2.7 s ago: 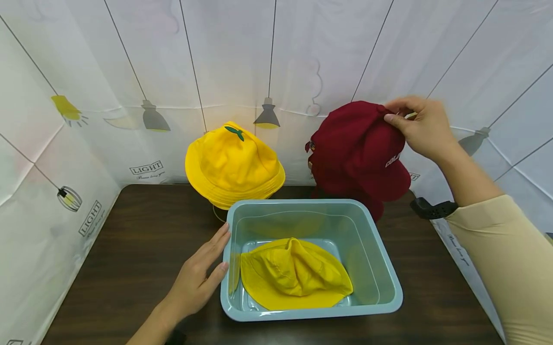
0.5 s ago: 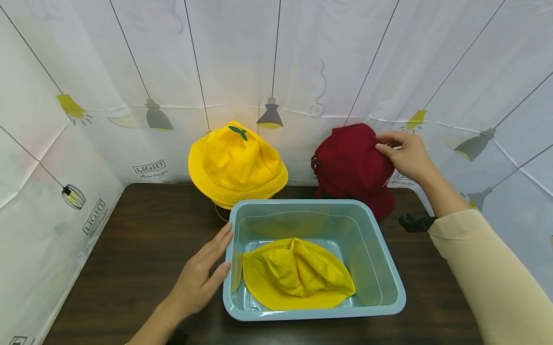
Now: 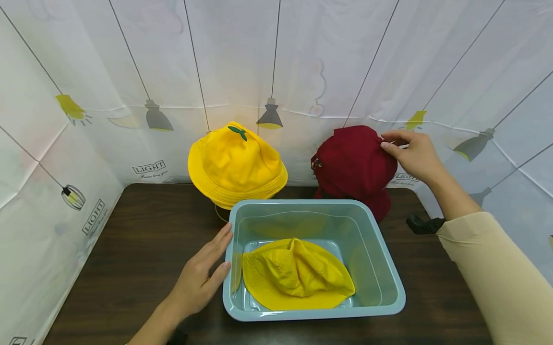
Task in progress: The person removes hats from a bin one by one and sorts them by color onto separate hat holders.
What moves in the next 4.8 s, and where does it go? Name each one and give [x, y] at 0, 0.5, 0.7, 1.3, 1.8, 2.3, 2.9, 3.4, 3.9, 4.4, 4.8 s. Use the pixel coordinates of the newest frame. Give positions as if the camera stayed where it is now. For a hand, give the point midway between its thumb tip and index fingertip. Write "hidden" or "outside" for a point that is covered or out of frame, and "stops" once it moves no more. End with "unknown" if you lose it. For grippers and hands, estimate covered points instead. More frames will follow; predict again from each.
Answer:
right hand: [385, 142] [389, 141] [389, 140] [380, 143] [370, 151] [357, 166] [338, 188] [326, 198] [315, 206] [303, 222] [301, 237]

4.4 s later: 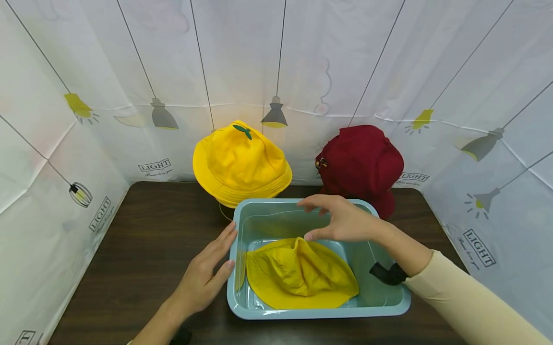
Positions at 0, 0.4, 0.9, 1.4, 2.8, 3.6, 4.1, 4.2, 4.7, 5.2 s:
plain yellow bucket hat: [301, 273] [301, 273] [301, 273] [301, 274] [305, 259] [307, 246] [309, 235] [310, 229] [305, 203] [299, 187]
right hand: [307, 221] [306, 237] [309, 246] [309, 246] [318, 226] [326, 210] [330, 193] [331, 187] [332, 162] [325, 135]

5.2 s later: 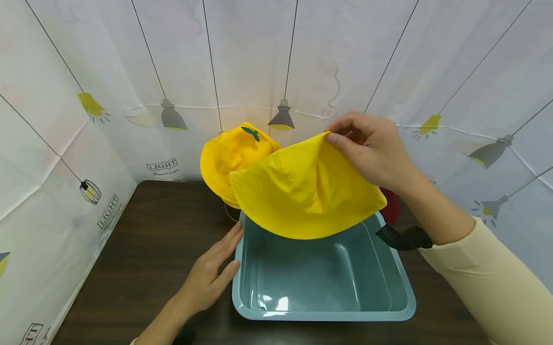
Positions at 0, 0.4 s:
plain yellow bucket hat: [308, 189] [297, 156]
right hand: [333, 138] [331, 103]

